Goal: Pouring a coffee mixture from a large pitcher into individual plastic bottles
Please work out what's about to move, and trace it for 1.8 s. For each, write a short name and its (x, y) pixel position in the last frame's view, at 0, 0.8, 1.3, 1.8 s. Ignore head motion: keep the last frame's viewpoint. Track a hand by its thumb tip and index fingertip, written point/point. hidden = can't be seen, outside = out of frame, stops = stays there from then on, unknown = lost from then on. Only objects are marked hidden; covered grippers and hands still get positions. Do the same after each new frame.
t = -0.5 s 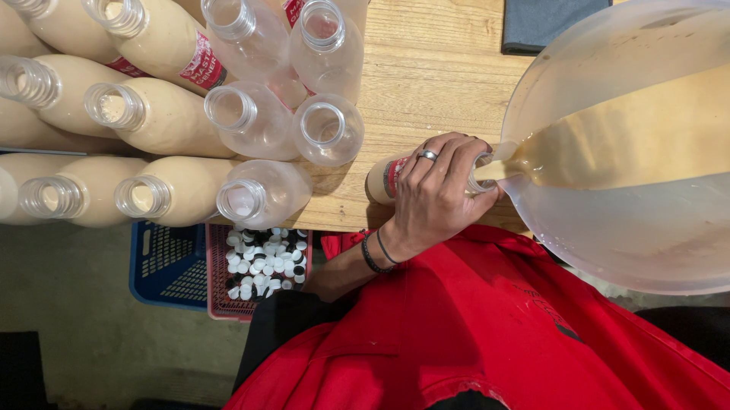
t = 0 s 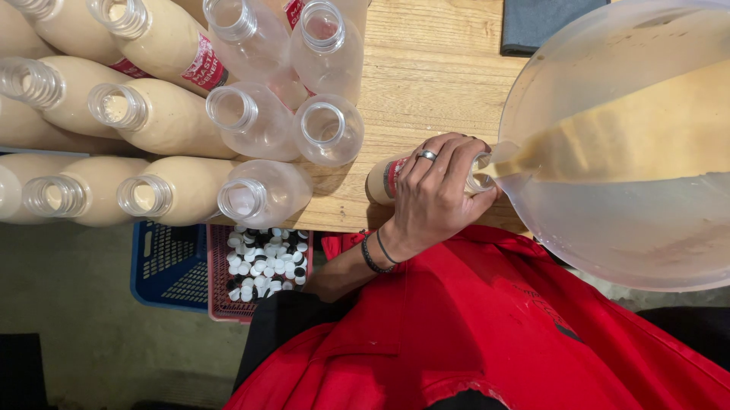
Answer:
plastic coffee bottle with red label: (424, 178) (412, 186) stops
left hand: (501, 172)/(482, 151) (460, 205)/(441, 159) (454, 191)/(432, 161) (456, 174)/(432, 159)

